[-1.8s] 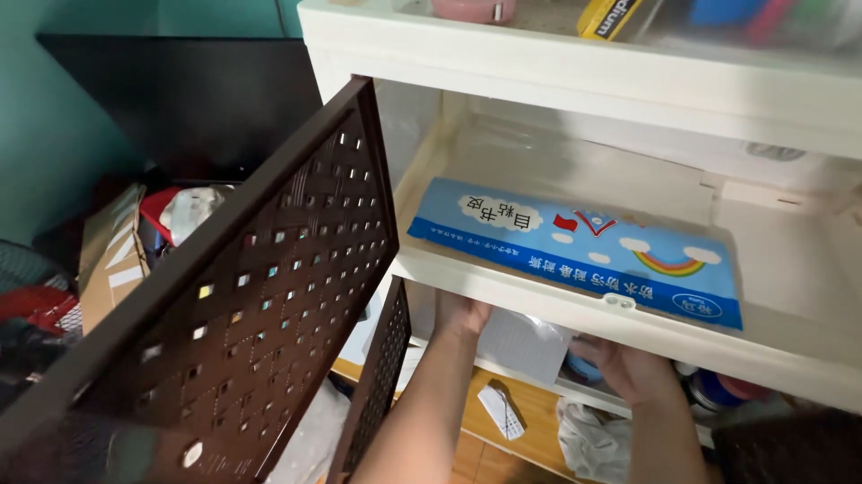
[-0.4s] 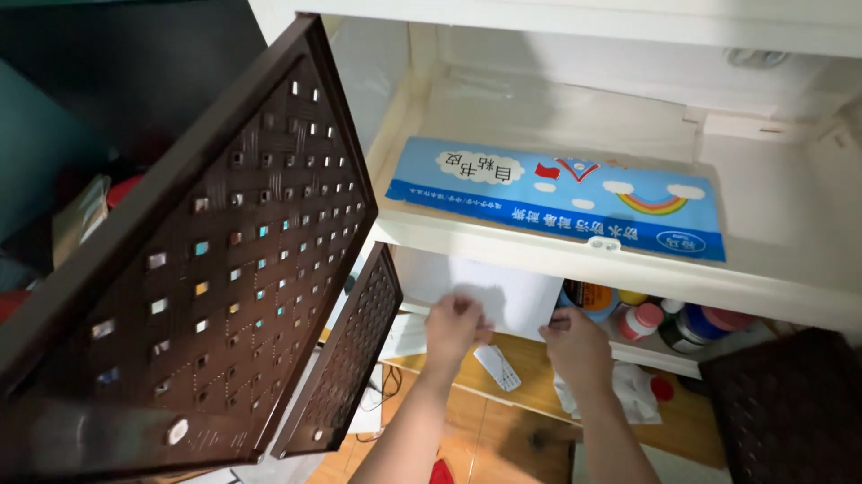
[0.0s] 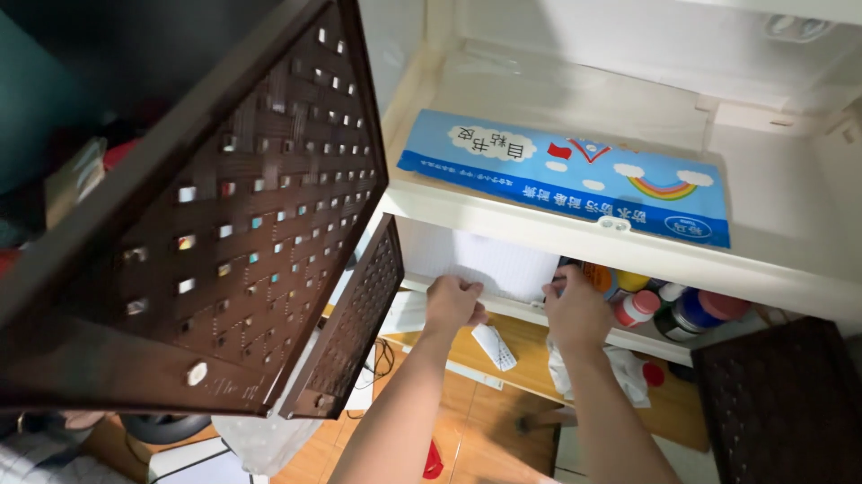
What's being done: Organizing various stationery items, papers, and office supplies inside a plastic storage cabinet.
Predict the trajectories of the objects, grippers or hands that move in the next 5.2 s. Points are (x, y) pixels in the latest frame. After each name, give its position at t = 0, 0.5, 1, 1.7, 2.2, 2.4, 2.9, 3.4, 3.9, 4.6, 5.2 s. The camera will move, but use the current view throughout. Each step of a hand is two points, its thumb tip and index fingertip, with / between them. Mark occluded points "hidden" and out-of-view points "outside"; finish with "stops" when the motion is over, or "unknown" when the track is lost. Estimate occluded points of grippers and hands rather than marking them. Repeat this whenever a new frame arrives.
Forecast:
stack of large white lined paper: (485, 266) (491, 258) (515, 263) (507, 286) (503, 284) (505, 285) (506, 276) (519, 273) (510, 269) (509, 274) (502, 277)
left hand: (479, 285)/(477, 295) (477, 284)/(480, 298) (480, 226)/(489, 227) (461, 205)/(454, 197) (485, 209)/(466, 197) (487, 220)/(476, 212) (498, 249)/(502, 236) (502, 193)/(510, 198) (505, 194)/(492, 175) (488, 188)/(481, 174) (448, 181)/(473, 173)
right hand: (545, 288)/(557, 278) (525, 299)/(549, 286) (574, 240)/(593, 226) (613, 224)/(591, 210) (585, 235)/(585, 223) (573, 243)/(578, 230) (575, 266)/(579, 256) (593, 222)/(573, 221) (618, 176)/(583, 166) (663, 296)/(639, 279) (663, 324)/(649, 305)

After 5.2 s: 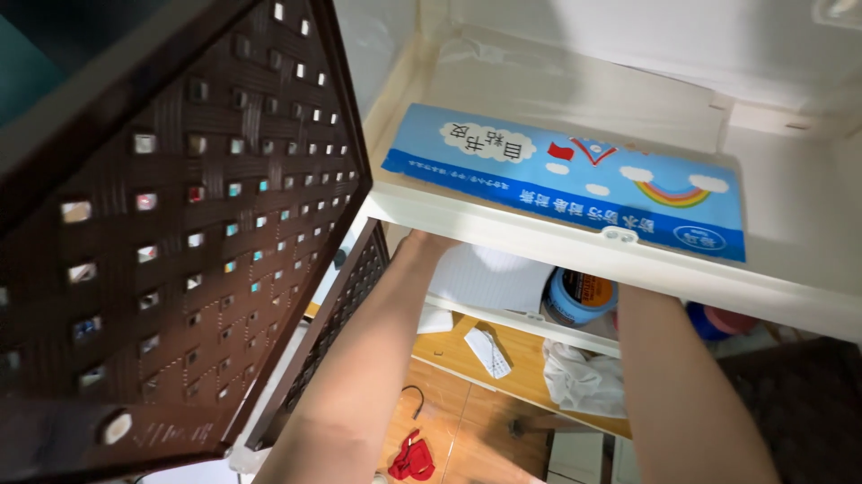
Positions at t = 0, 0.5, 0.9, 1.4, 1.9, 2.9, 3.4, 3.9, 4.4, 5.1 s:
blue book cover pack: (566, 180) (566, 180) (566, 180) (566, 180) (566, 180) (566, 180) (566, 180) (566, 180) (549, 175) (568, 135)
stack of large white lined paper: (490, 278) (493, 277) (495, 270) (487, 269) (490, 266) (485, 263) (494, 269) (481, 258) (476, 272) (476, 272)
left hand: (436, 177)/(462, 169) (466, 172)/(475, 171) (482, 200)/(472, 175) (469, 205)/(462, 182) (456, 229)/(419, 188) (446, 237)/(436, 204) (460, 235)/(463, 218) (439, 236)/(421, 214) (460, 146)/(441, 110) (440, 73)/(422, 43)
right hand: (655, 331)/(642, 310) (554, 228)/(553, 214) (554, 243)/(559, 225) (546, 242)/(555, 225) (521, 252)/(537, 223) (587, 207)/(557, 212) (607, 209)/(591, 196) (574, 315)/(556, 301) (679, 200)/(704, 193) (694, 139)/(687, 142)

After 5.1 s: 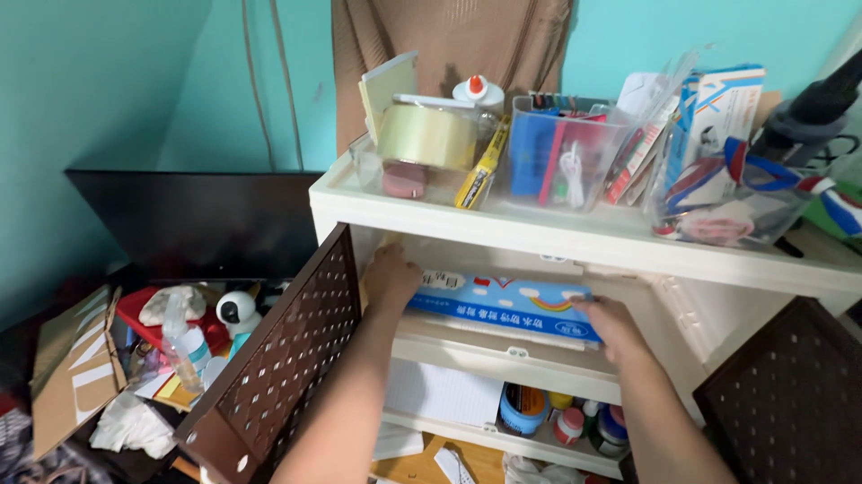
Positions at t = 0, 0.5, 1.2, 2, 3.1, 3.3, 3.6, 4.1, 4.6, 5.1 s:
blue book cover pack: (496, 301) (495, 301) (501, 307) (510, 371) outside outside outside outside (230, 382) (279, 364)
left hand: (414, 265)/(403, 247) (391, 229)/(389, 227) (421, 270)/(401, 259) (408, 351)/(427, 339) outside outside outside outside (166, 430)/(178, 402) (241, 403)/(236, 380)
right hand: (574, 302)/(574, 303) (600, 323)/(596, 302) (564, 292)/(577, 294) (594, 454)/(597, 403) outside outside outside outside (197, 440)/(236, 414) (268, 407)/(289, 389)

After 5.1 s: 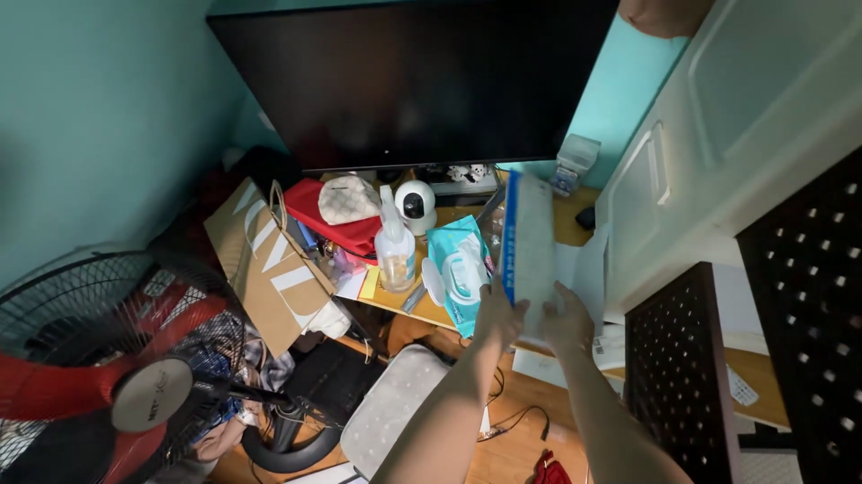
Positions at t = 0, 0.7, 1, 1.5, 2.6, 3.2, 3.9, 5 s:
blue book cover pack: (529, 253) (550, 254) (610, 330) stops
brown woven cabinet door: (815, 323) (815, 323) (815, 323) hidden (722, 263) stops
left hand: (522, 300)/(496, 273) (543, 275)/(497, 234) outside unknown
right hand: (548, 302)/(561, 281) (556, 277)/(594, 242) unknown

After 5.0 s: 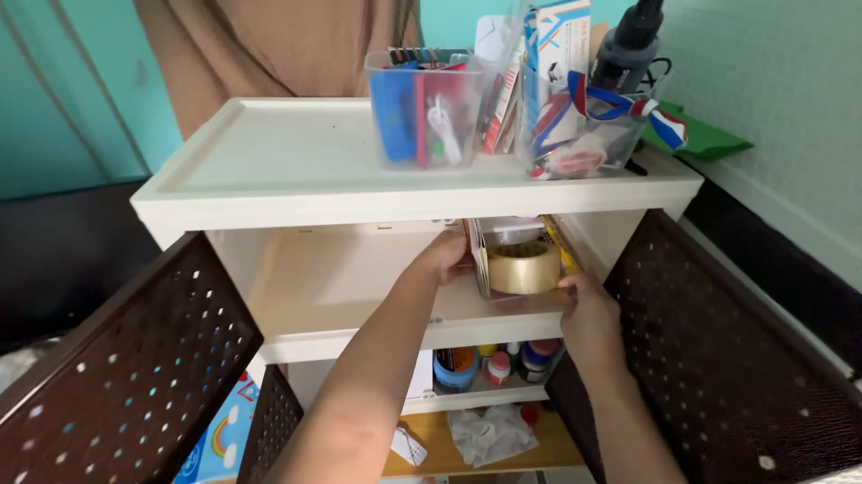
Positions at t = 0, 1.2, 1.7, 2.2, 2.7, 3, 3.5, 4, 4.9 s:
tan packing tape roll: (523, 266) (524, 272) (525, 271) (525, 271) (515, 274) (525, 256) hidden hidden (512, 240)
clear tape roll: (512, 229) (515, 233) (508, 225) (400, 245) (399, 285) stops
long yellow packet: (562, 251) (534, 257) (521, 244) stops
pink round eraser: hidden hidden hidden hidden hidden (533, 289) (533, 289) (533, 289) (518, 229)
pale yellow notepad: (480, 253) (485, 270) (451, 229) (356, 261) (341, 263) stops
small orange spiral notebook: (470, 245) (482, 269) (423, 276) (368, 283) (317, 289) stops
small white paper scrap: hidden hidden hidden hidden hidden hidden hidden (520, 260) (381, 236)
left hand: (478, 230)/(490, 235) (483, 236)/(484, 237) (430, 200)/(434, 200) (342, 259)/(329, 247) (419, 244)/(410, 227) (494, 251)/(500, 229) (513, 237)/(512, 235) (511, 260)/(520, 240) (373, 245)/(377, 240)
right hand: (572, 294)/(569, 279) (520, 208)/(533, 188) (539, 185)/(542, 180) (428, 233)/(426, 238) (489, 240)/(499, 214) (538, 265)/(539, 253) (528, 197)/(533, 185) (534, 241)/(535, 231) (516, 187)/(514, 189)

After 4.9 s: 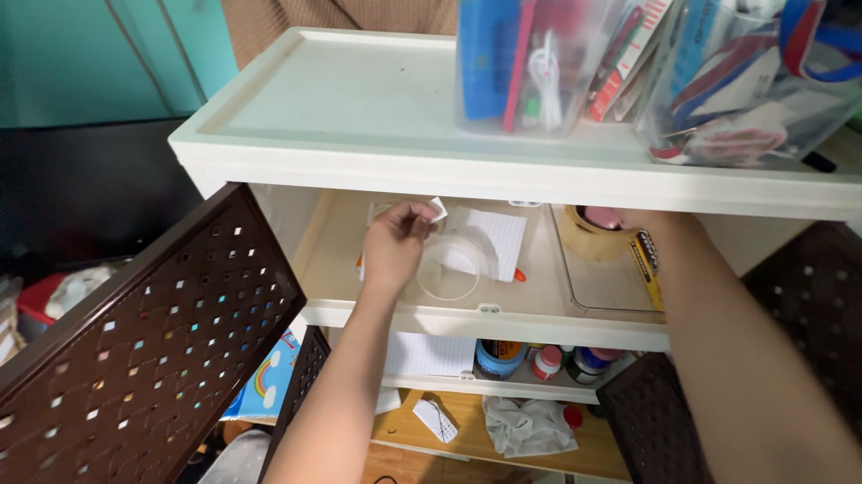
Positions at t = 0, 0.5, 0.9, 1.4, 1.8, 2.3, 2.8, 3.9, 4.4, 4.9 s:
tan packing tape roll: (597, 231) (587, 228) (584, 263) (602, 272) (602, 272) (602, 272) (602, 272) (602, 272) hidden hidden
clear tape roll: (451, 268) (451, 268) (451, 268) (448, 259) (464, 247) (618, 221) (612, 251) (625, 256) stops
pale yellow notepad: (377, 229) (377, 229) (377, 229) (377, 229) (377, 229) (377, 229) (377, 229) (578, 203) (628, 218) (678, 232)
small white paper scrap: (438, 208) (408, 208) (396, 211) (389, 207) (401, 193) hidden hidden (431, 193) hidden hidden
left hand: (428, 219)/(432, 213) (410, 233)/(413, 217) (417, 248)/(404, 217) (403, 241)/(394, 210) (419, 231)/(414, 197) (604, 198)/(586, 182) (599, 221)/(573, 222) (452, 196)/(433, 173) (663, 172)/(646, 153) (619, 140)/(642, 142)
right hand: (609, 164)/(604, 165) (578, 216)/(581, 210) (588, 280)/(594, 270) (458, 243)/(475, 220) (481, 250)/(470, 213) (658, 224)/(676, 190) (599, 280)/(632, 238) (568, 140)/(570, 146) (678, 177)/(698, 149) (677, 192)/(683, 170)

